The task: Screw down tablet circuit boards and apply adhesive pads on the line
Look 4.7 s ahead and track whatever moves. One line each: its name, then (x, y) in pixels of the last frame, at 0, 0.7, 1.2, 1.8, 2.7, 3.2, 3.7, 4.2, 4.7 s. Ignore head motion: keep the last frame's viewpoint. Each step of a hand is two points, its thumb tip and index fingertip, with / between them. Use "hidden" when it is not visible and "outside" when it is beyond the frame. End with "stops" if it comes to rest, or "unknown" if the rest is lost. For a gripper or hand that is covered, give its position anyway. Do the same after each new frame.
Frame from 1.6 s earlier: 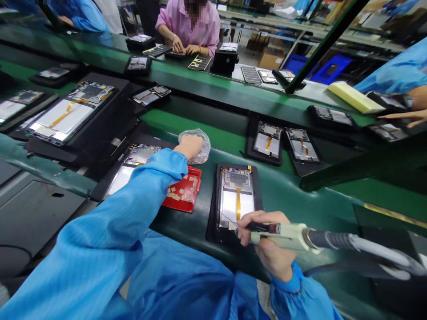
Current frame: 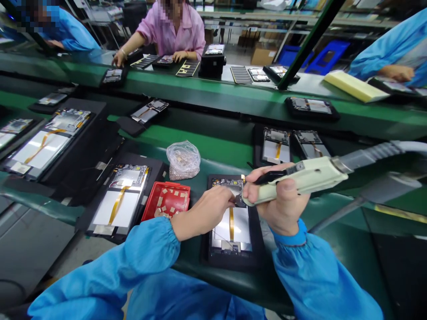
pale green electric screwdriver: (299, 180) (258, 153) (259, 156) (273, 239) (362, 266) (355, 245) (365, 251) (378, 258) (378, 258)
open tablet on black foam pad: (231, 218) (231, 218) (231, 218) (232, 215) (260, 134) (265, 144) stops
open tablet on black foam pad: (276, 147) (276, 147) (276, 147) (276, 147) (276, 147) (354, 150) (297, 112) (298, 221) (307, 226)
left hand: (232, 201)/(233, 204) (213, 174)/(220, 175) (208, 192)/(212, 195) (214, 234)/(208, 223) (269, 146)/(265, 148) (326, 151)/(312, 148) (263, 106)/(254, 107) (241, 199)/(232, 191) (244, 256)/(242, 253)
right hand: (286, 179)/(270, 173) (242, 153)/(242, 154) (238, 157)/(239, 159) (264, 238)/(267, 244) (349, 251)/(333, 248) (349, 234)/(356, 234) (347, 216)/(343, 203) (284, 213)/(279, 197) (305, 230)/(301, 212)

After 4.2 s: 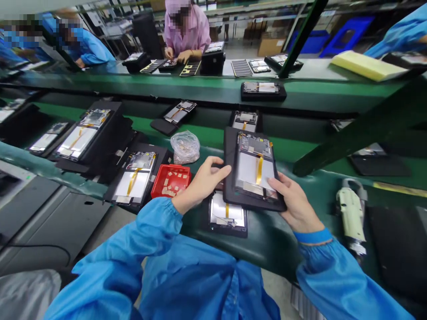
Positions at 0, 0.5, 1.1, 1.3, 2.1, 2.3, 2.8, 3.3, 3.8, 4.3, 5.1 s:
open tablet on black foam pad: (256, 167) (275, 181) (272, 182) (256, 196) (232, 197) (231, 197) (245, 198) (226, 195) stops
small black part with thin wire: hidden hidden hidden hidden hidden hidden hidden (211, 208) (225, 192) (221, 199) (219, 201)
left hand: (228, 169)/(222, 165) (238, 225)/(237, 224) (211, 202)/(211, 204) (177, 152)/(181, 152) (198, 188)/(204, 184) (207, 186)/(207, 188) (208, 187)/(205, 188) (210, 180)/(207, 182) (211, 181)/(213, 189) (214, 200)/(220, 206) (213, 203)/(217, 209)
right hand: (265, 179)/(265, 171) (286, 195)/(287, 184) (285, 200)/(286, 185) (263, 205)/(268, 192) (244, 204)/(252, 199) (242, 203)/(252, 200) (257, 200)/(266, 194) (227, 215)/(221, 210) (223, 196)/(225, 200) (218, 201)/(220, 206) (217, 203)/(219, 206)

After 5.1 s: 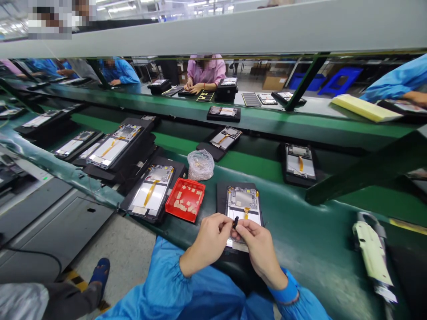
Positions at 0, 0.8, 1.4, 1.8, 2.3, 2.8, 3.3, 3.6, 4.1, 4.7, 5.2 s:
open tablet on black foam pad: (225, 139) (225, 139) (225, 139) (225, 139) (225, 139) (225, 139) (225, 139) (225, 139) (225, 139) (267, 138) (285, 183)
small black part with thin wire: (236, 222) (234, 225) (250, 228) (244, 249) (244, 250) (248, 250) (248, 250) (248, 250) (248, 250) hidden hidden
left hand: (230, 224)/(234, 231) (228, 225)/(233, 232) (190, 196)/(187, 200) (183, 198)/(184, 192) (231, 263)/(240, 256) (232, 264)/(240, 256) (232, 264)/(240, 258) (231, 263)/(240, 257) (235, 268)/(243, 260) (252, 144)/(247, 144) (238, 182)/(233, 189)
right hand: (235, 224)/(235, 228) (235, 227)/(234, 230) (256, 234)/(254, 235) (250, 258)/(244, 257) (251, 260)/(244, 257) (262, 248)/(266, 253) (256, 242)/(253, 242) (286, 239)/(287, 231) (258, 272)/(246, 251) unknown

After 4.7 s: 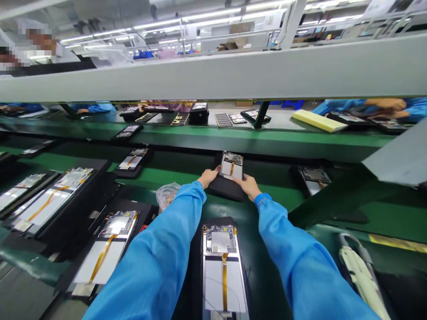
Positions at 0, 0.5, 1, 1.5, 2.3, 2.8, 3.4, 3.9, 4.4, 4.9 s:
open tablet on black foam pad: (232, 167) (242, 234) (208, 278) (213, 264) stops
small black part with thin wire: hidden hidden (176, 284) (196, 271) (201, 278) (198, 281) (220, 298) (226, 307) stops
left hand: (222, 169)/(218, 169) (197, 234)/(194, 241) (190, 249)/(186, 261) (190, 243)/(194, 251) (192, 287)/(199, 294) (190, 290)/(194, 304) (157, 264)/(155, 268) (144, 263)/(148, 258) outside/(219, 313) outside/(221, 318)

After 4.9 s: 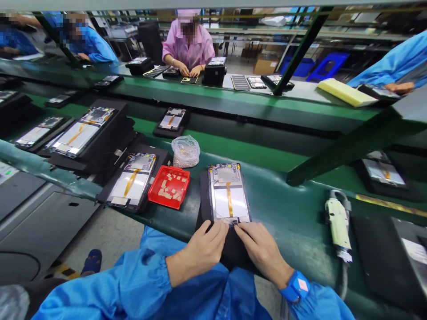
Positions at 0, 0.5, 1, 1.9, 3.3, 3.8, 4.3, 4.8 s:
left hand: (221, 243)/(228, 227) (212, 240)/(223, 228) (213, 242)/(224, 229) (212, 238)/(223, 228) (222, 239)/(228, 224) (224, 241)/(230, 226) (223, 235)/(231, 225) (236, 228)/(241, 224)
right hand: (243, 235)/(233, 228) (243, 238)/(231, 225) (244, 240)/(232, 227) (242, 227)/(232, 219) (253, 233)/(239, 220) (265, 236)/(248, 222) (305, 221)/(301, 206) (310, 219)/(311, 212)

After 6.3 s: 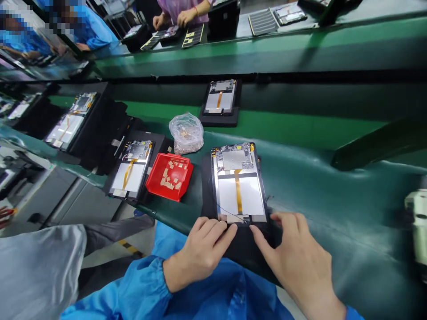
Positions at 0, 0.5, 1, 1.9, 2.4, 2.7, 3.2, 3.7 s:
left hand: (224, 238)/(236, 227) (201, 231)/(213, 226) (198, 233)/(209, 229) (210, 235)/(225, 226) (217, 239)/(234, 226) (225, 243)/(236, 226) stops
right hand: (259, 222)/(273, 218) (256, 228)/(245, 224) (256, 229)/(244, 226) (258, 231)/(244, 227) (258, 239)/(243, 228) (266, 239)/(248, 224) (254, 216)/(252, 223) (251, 216)/(253, 222)

